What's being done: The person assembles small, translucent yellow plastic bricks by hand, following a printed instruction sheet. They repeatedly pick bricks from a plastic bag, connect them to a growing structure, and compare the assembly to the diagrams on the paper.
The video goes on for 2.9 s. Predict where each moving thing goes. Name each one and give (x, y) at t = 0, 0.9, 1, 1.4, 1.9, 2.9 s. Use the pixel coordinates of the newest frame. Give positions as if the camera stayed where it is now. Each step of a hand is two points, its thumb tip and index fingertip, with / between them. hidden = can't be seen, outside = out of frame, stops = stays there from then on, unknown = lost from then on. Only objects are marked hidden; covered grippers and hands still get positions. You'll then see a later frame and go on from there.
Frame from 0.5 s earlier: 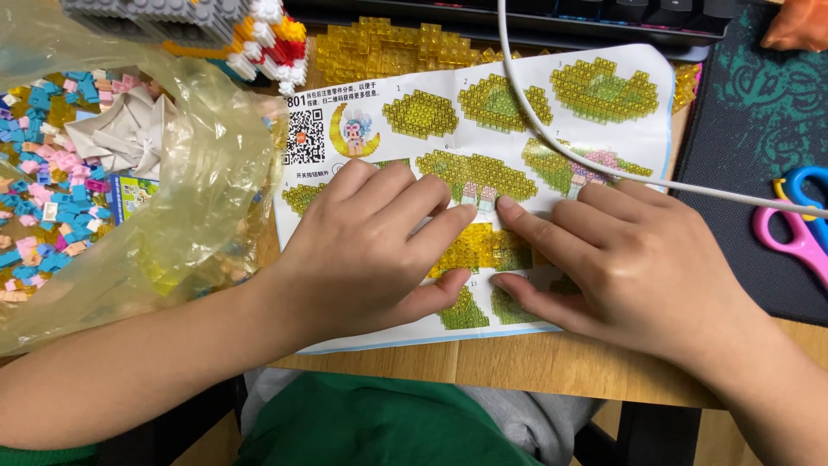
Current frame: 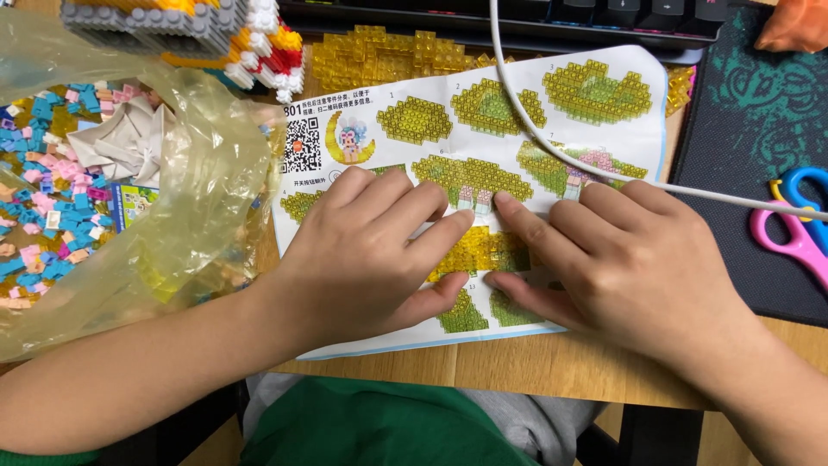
translucent yellow plastic bag of small bricks: (123, 192) (123, 192) (123, 192) (123, 192) (85, 165) (172, 167)
left hand: (461, 267)/(459, 213) outside outside outside outside outside
right hand: (487, 272)/(503, 201) (307, 264)/(238, 251) (119, 326)/(40, 314) (27, 336)/(28, 309) (35, 105)/outside (25, 102)/(45, 111)

